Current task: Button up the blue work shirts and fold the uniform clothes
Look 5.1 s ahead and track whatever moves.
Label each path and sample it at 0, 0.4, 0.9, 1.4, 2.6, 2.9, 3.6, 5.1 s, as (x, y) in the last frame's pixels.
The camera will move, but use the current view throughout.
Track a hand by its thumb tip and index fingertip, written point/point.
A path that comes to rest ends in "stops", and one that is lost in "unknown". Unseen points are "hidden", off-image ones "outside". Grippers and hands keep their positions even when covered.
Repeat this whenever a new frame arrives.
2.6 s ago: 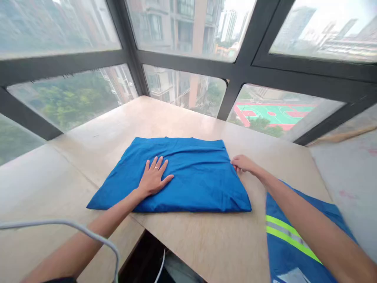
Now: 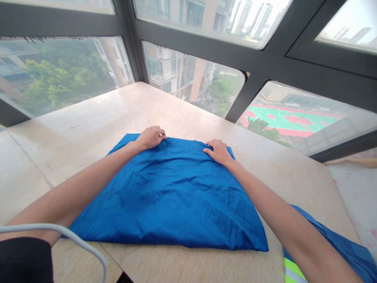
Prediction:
bright blue uniform garment with reflective stripes: (174, 195) (176, 190) (176, 189) (171, 187) (171, 187) (171, 187) (177, 201) hidden
left hand: (165, 136)/(165, 138) (164, 133)/(159, 132) (160, 144)/(159, 136) (128, 145)/(122, 137) (103, 196)/(102, 178) (90, 197)/(93, 186) (57, 242)/(47, 242) unknown
right hand: (204, 148)/(204, 145) (208, 142)/(207, 143) (218, 145)/(217, 143) (219, 151)/(218, 142) (220, 205)/(222, 184) (220, 208)/(223, 186) (224, 223)/(228, 200) unknown

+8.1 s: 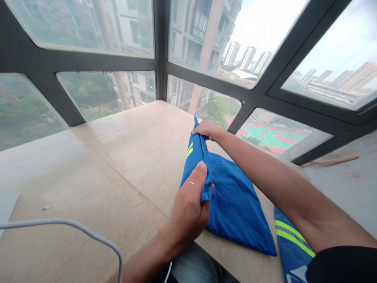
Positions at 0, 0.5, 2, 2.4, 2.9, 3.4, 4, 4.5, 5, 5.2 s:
bright blue uniform garment with reflective stripes: (227, 197) (228, 185) (244, 201) (248, 201) (242, 201) stops
left hand: (210, 189)/(208, 165) (280, 234)/(279, 205) (235, 227)/(253, 210) (221, 215)/(230, 196) (195, 215)/(214, 199) (209, 218)/(228, 215) (202, 223)/(221, 217) (235, 173)/(233, 163) (224, 166)/(218, 154) (224, 165)/(216, 154)
right hand: (191, 135)/(193, 132) (238, 150)/(242, 150) (255, 176)/(254, 171) (243, 194)/(247, 180) (244, 202)/(245, 189) (243, 204)/(245, 190) (242, 229)/(242, 209) (245, 174)/(247, 169) (249, 178)/(254, 173) (249, 178)/(254, 173)

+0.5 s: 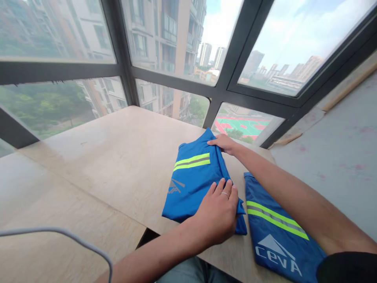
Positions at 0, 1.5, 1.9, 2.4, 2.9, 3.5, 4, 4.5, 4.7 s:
bright blue uniform garment with reflective stripes: (199, 179) (217, 191) (218, 190) (213, 192) stops
left hand: (238, 213)/(238, 188) (205, 217)/(217, 197) (195, 210)/(199, 189) (171, 215)/(185, 195) (184, 215)/(201, 207) (176, 222)/(192, 211) (208, 166)/(206, 157) (199, 162)/(193, 151) (198, 161)/(191, 152)
right hand: (205, 144)/(209, 144) (227, 166)/(227, 161) (218, 184)/(220, 171) (218, 192)/(220, 180) (218, 193)/(220, 180) (217, 218)/(217, 199) (217, 166)/(220, 160) (223, 169)/(228, 163) (223, 169)/(227, 163)

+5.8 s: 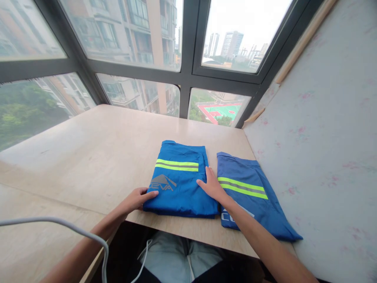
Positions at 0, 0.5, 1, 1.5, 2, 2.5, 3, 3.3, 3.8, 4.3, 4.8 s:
bright blue uniform garment with reflective stripes: (180, 180) (177, 184) (170, 183) (182, 181) (251, 185) (248, 193) stops
left hand: (159, 192)/(157, 195) (149, 200)/(149, 197) (148, 185)/(151, 187) (163, 196)/(162, 188) (234, 199)/(229, 187) (232, 195)/(218, 181) (246, 205)/(238, 187) (243, 204)/(236, 187) (253, 246)/(243, 203) (247, 248)/(247, 212) (246, 245)/(248, 216)
right hand: (198, 180)/(205, 167) (201, 176)/(202, 176) (190, 163)/(189, 165) (199, 163)/(199, 159) (264, 166)/(263, 162) (259, 170)/(264, 157) (245, 165)/(249, 160) (244, 165)/(249, 160) (234, 159)/(240, 151) (214, 157)/(217, 150) (219, 156)/(219, 150)

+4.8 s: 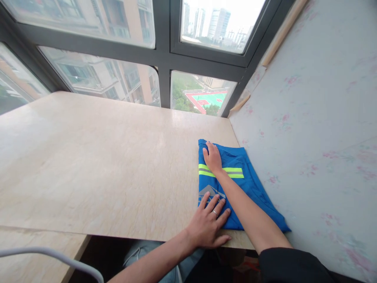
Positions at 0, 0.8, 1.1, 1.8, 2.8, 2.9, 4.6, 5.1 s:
left hand: (229, 241)/(232, 211) (228, 240)/(231, 211) (228, 238)/(230, 211) (210, 215)/(214, 214) (113, 218)/(121, 210) (116, 219)/(121, 210) unknown
right hand: (204, 149)/(204, 143) (228, 150)/(223, 149) (232, 151)/(226, 149) (216, 158)/(216, 155) (155, 220)/(149, 222) (155, 221)/(149, 223) (163, 225)/(157, 225) (162, 227)/(157, 227)

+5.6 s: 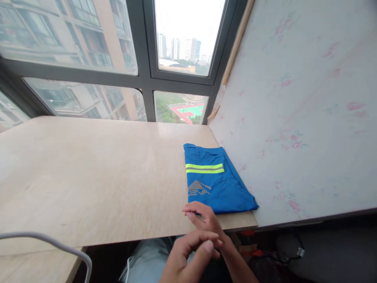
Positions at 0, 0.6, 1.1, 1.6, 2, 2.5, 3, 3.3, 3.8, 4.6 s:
bright blue uniform garment with reflective stripes: (213, 180) (209, 179) (192, 180) (159, 181) (158, 182) (158, 180) (158, 180) (158, 179) (157, 180) hidden
right hand: (189, 213)/(183, 212) (228, 189)/(234, 179) (213, 189)/(215, 180) (180, 189)/(183, 180) (185, 193)/(186, 186) (184, 192)/(179, 207) (196, 190)/(193, 193) (196, 184)/(196, 181) (188, 188)/(186, 182) (166, 195)/(168, 179)

